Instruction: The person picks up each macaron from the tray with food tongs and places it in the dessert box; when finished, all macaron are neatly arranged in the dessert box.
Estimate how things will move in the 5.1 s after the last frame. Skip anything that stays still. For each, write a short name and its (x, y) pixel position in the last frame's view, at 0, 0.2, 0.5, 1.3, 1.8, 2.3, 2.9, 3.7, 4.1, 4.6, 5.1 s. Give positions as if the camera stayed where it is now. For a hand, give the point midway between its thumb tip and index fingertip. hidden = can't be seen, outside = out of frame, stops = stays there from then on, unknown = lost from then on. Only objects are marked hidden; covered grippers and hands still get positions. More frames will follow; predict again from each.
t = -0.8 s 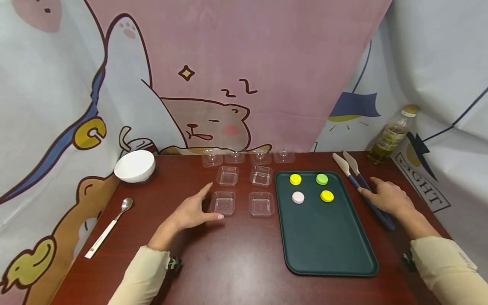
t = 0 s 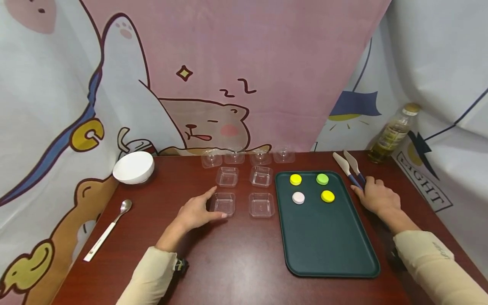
food tongs with blue handles and cream tips: (361, 184) (361, 184) (361, 183) (366, 174) (365, 180) (340, 187) (328, 189) (325, 194) stops
right hand: (367, 185) (368, 186) (371, 185) (377, 179) (377, 187) (358, 194) (348, 196) (345, 200) stops

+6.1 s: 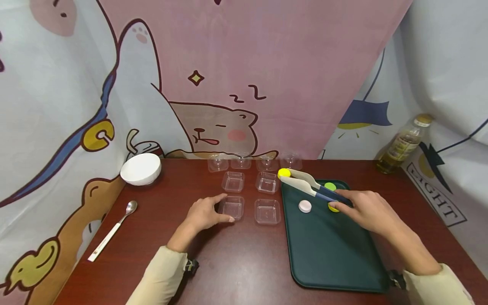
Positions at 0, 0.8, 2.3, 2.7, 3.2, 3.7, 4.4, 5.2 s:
food tongs with blue handles and cream tips: (319, 193) (289, 202) (266, 213) (267, 213) (275, 212) (304, 194) (333, 195) (351, 198)
yellow macaron: (284, 174) (253, 190) (232, 206) (231, 210) stops
left hand: (236, 207) (235, 208) (235, 207) (235, 208) (235, 208) (235, 207) (235, 206) (228, 184)
right hand: (338, 200) (306, 208) (283, 218) (284, 218) (292, 217) (321, 202) (351, 202) (367, 206)

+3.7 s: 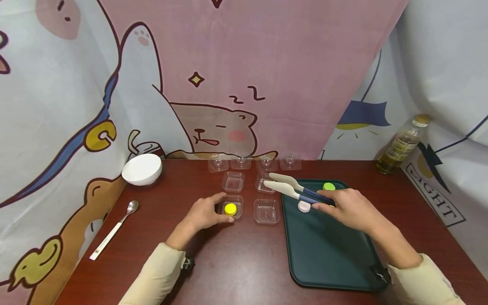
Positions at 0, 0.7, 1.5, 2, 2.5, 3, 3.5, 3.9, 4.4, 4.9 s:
food tongs with blue handles and cream tips: (303, 194) (332, 194) (349, 197) (352, 198) (358, 202) (360, 204) stops
left hand: (234, 207) (234, 206) (228, 184) (231, 179) (233, 178) stops
right hand: (320, 201) (350, 202) (365, 206) (369, 207) (375, 210) (378, 214) stops

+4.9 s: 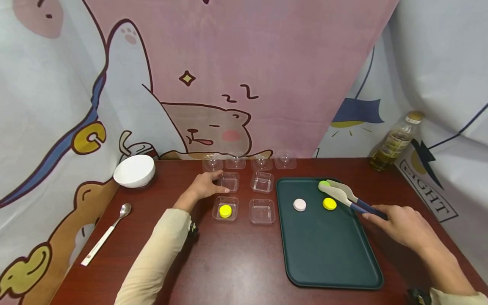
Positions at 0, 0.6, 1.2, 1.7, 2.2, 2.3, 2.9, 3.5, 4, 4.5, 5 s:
food tongs with blue handles and cream tips: (356, 204) (357, 201) (334, 187) (305, 179) (275, 179) (270, 180) (258, 184) (256, 185) (256, 185) (259, 185) (278, 183)
green macaron: (323, 185) (323, 180) (299, 169) (271, 164) (245, 169) (240, 171) (230, 179) (229, 181) stops
right hand: (373, 214) (373, 209) (351, 193) (321, 185) (291, 184) (286, 186) (274, 191) (272, 191) (272, 192) (274, 190) (295, 189)

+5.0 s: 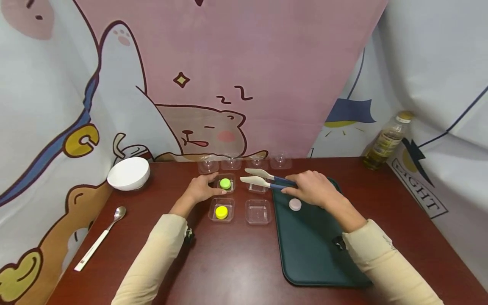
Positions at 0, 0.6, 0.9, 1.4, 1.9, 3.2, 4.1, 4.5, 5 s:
food tongs with blue handles and cream tips: (274, 183) (306, 179) (321, 184) (332, 200) (333, 204) (332, 212) (330, 217) (329, 213) (327, 200)
pale pink macaron: (295, 204) (295, 204) (295, 204) (295, 204) (295, 204) (295, 204) (294, 203) (294, 200) (291, 186)
left hand: (227, 182) (226, 173) (240, 172) (255, 181) (257, 189) (257, 181) stops
right hand: (290, 189) (323, 184) (338, 189) (350, 206) (353, 210) (350, 218) (348, 222) (348, 218) (344, 206)

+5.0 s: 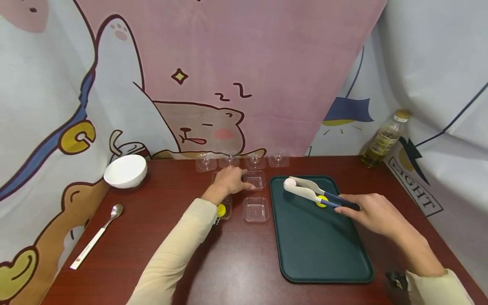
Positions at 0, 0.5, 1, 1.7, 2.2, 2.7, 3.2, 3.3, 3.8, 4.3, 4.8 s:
food tongs with blue handles and cream tips: (325, 198) (313, 188) (305, 185) (290, 185) (285, 185) (283, 185) (283, 185) (282, 185) (284, 186) (292, 184) (314, 183)
pale pink macaron: (290, 184) (278, 175) (272, 173) (260, 177) (255, 178) stops
right hand: (342, 204) (331, 192) (322, 190) (306, 189) (301, 189) (299, 190) (298, 191) (298, 191) (300, 191) (309, 191) (332, 188)

